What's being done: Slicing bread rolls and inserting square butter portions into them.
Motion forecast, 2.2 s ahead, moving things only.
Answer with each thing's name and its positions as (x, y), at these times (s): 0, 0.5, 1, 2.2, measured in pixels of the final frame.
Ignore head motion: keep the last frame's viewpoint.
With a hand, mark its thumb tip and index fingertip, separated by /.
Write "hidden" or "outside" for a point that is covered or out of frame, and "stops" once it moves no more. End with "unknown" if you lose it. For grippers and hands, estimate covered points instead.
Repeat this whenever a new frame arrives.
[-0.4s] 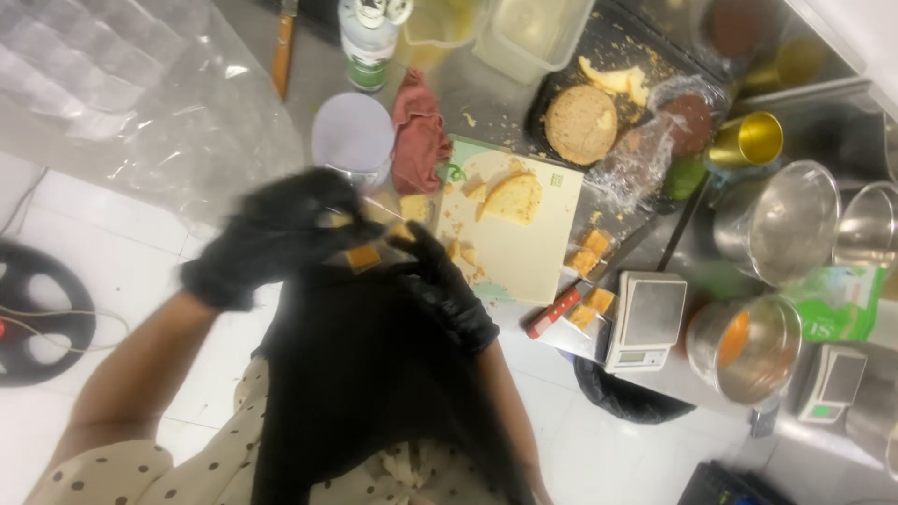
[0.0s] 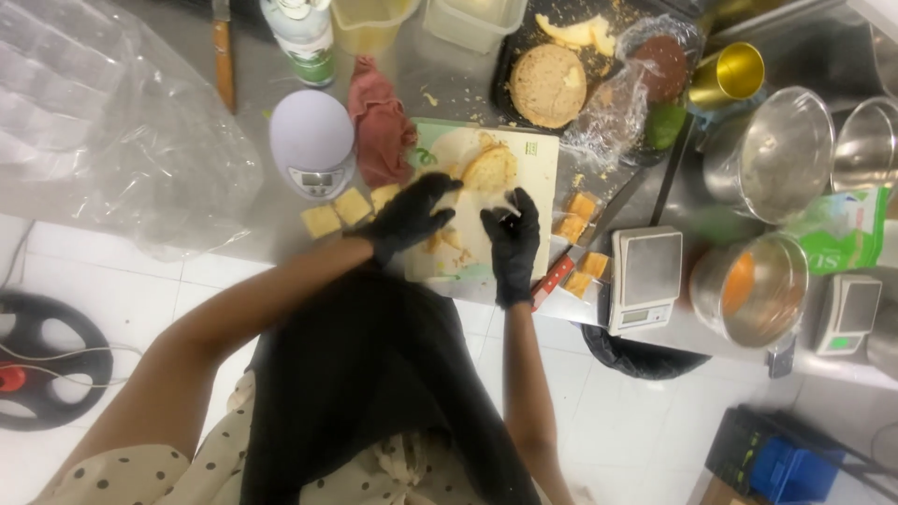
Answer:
clear square cutter: (470, 206) (479, 169) (493, 167) (493, 171)
left hand: (452, 214)/(461, 187) (469, 196)/(489, 141) (475, 192)/(494, 151) (482, 195)/(493, 165)
right hand: (482, 219)/(510, 191) (481, 195)/(492, 150) (510, 215)/(522, 181) (504, 211)/(517, 182)

